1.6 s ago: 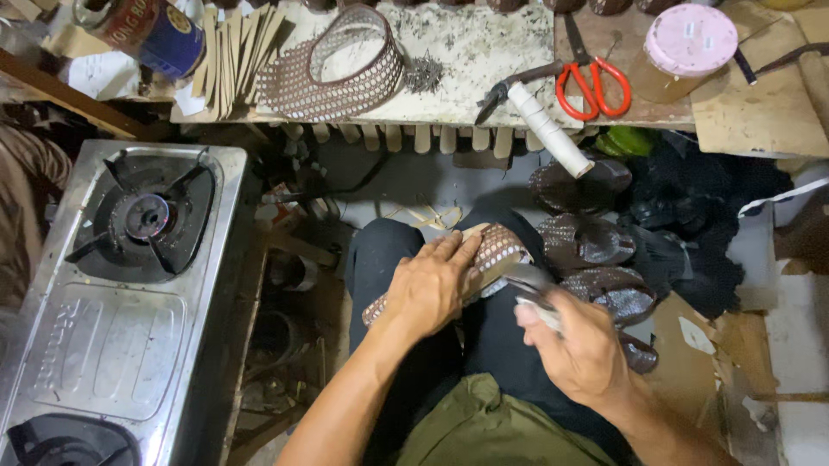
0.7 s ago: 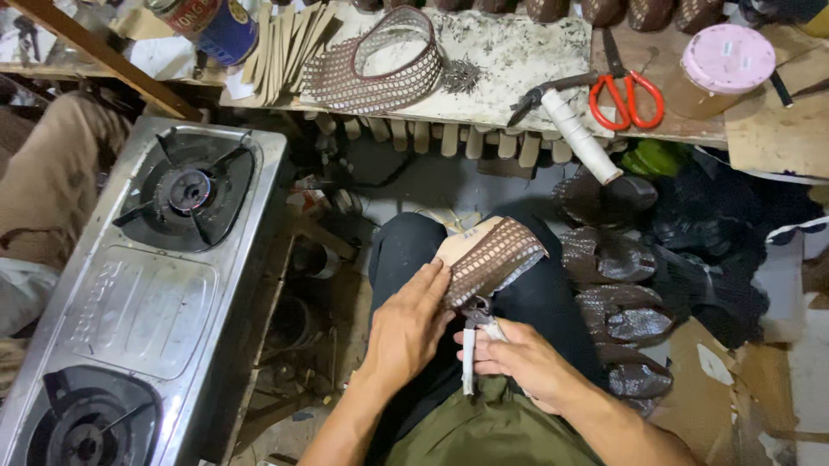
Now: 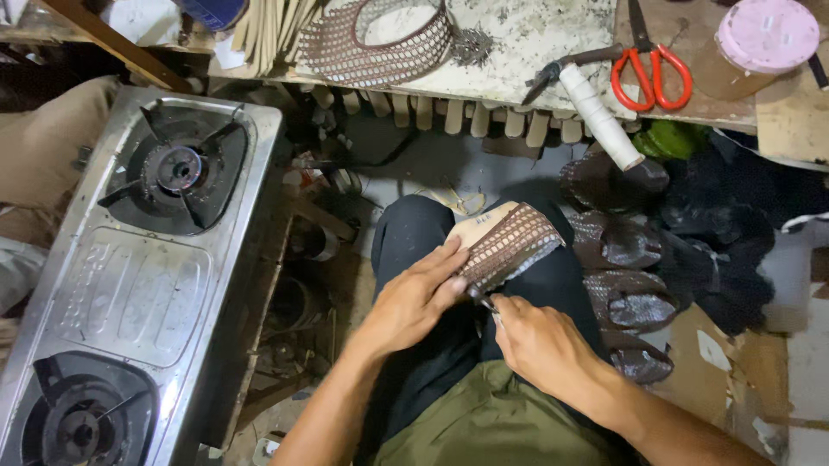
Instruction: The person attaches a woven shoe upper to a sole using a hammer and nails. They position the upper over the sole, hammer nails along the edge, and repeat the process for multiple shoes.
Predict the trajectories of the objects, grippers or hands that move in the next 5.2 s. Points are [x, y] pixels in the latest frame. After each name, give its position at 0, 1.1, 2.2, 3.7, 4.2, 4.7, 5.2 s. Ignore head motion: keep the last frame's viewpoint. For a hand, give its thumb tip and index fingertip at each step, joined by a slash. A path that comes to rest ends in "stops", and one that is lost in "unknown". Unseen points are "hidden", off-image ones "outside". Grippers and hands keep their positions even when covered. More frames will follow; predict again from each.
brown woven shoe on a last: [495, 249] [492, 252] [507, 234] [498, 249] [500, 243] [505, 240] [496, 240]
lasting pincers with white-wrapped handles: [491, 307] [523, 277] [534, 336] [506, 313] [518, 285] [516, 289] [520, 261]
left hand: [461, 292]/[464, 250] [462, 297]/[465, 245] [478, 245]/[467, 188] [471, 284]/[480, 245] [465, 277]/[474, 237] [465, 265]/[472, 227] [449, 274]/[452, 235]
right hand: [502, 326]/[500, 301] [524, 291]/[536, 286] [522, 347]/[511, 334] [505, 324]/[495, 310] [520, 303]/[516, 271] [509, 293]/[513, 281] [515, 273]/[525, 275]

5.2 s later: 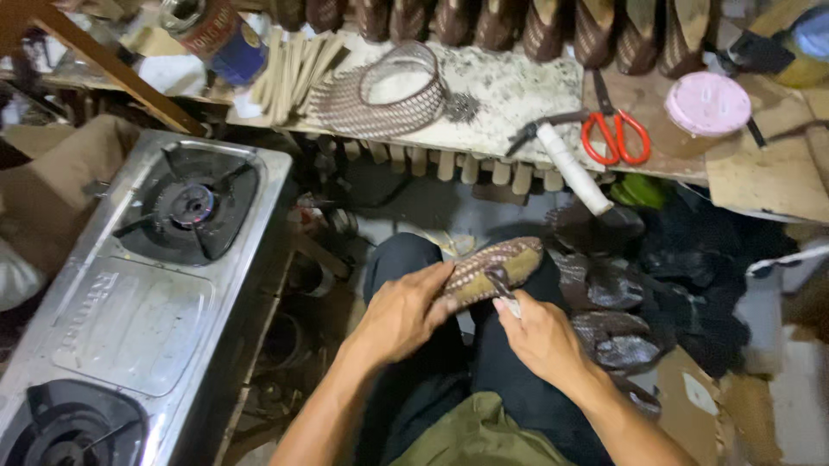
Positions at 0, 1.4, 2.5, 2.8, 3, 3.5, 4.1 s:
brown woven shoe on a last: [484, 274] [467, 290] [503, 375] [493, 378] [485, 371] [484, 359] [484, 341]
lasting pincers with white-wrapped handles: [508, 296] [541, 298] [527, 322] [525, 337] [532, 336] [506, 146] [498, 107]
left hand: [442, 306]/[444, 269] [401, 310]/[417, 284] [489, 290]/[504, 292] [472, 284]/[494, 300] [455, 278]/[477, 293] [452, 269]/[477, 285] [459, 265]/[483, 281]
right hand: [503, 307]/[512, 310] [530, 308]/[530, 323] [568, 352]/[545, 302] [543, 357]/[522, 309] [545, 354]/[530, 319] [526, 162]/[522, 150] [513, 126]/[512, 118]

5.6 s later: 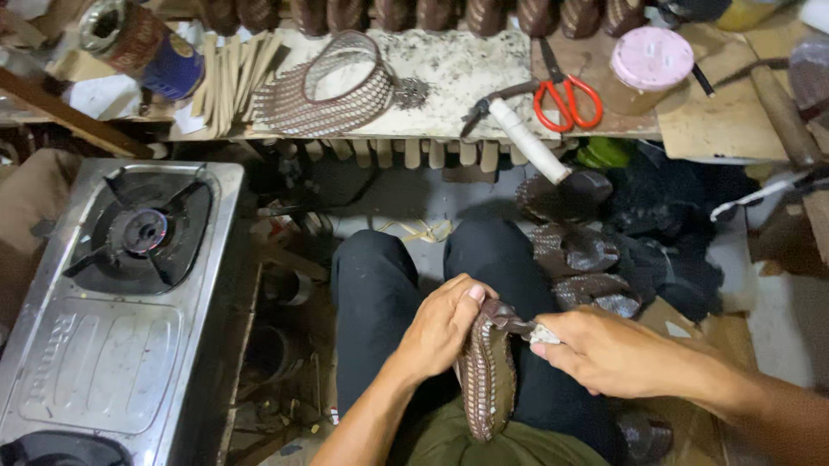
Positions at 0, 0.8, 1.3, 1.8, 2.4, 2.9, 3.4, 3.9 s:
lasting pincers with white-wrapped handles: [534, 333] [494, 328] [520, 327] [513, 311] [532, 321] [529, 314] stops
left hand: [476, 291]/[487, 301] [462, 289]/[471, 290] [491, 317]/[486, 268] [496, 322]/[494, 264] [505, 316]/[502, 267] [506, 334]/[501, 259] [500, 330]/[496, 268] [501, 319]/[502, 266]
right hand: [532, 348]/[553, 353] [501, 342]/[518, 345] [515, 335]/[524, 338] [545, 339]/[529, 293] [545, 345]/[531, 308] [552, 345]/[532, 293] [544, 340]/[515, 289] [546, 342]/[534, 289]

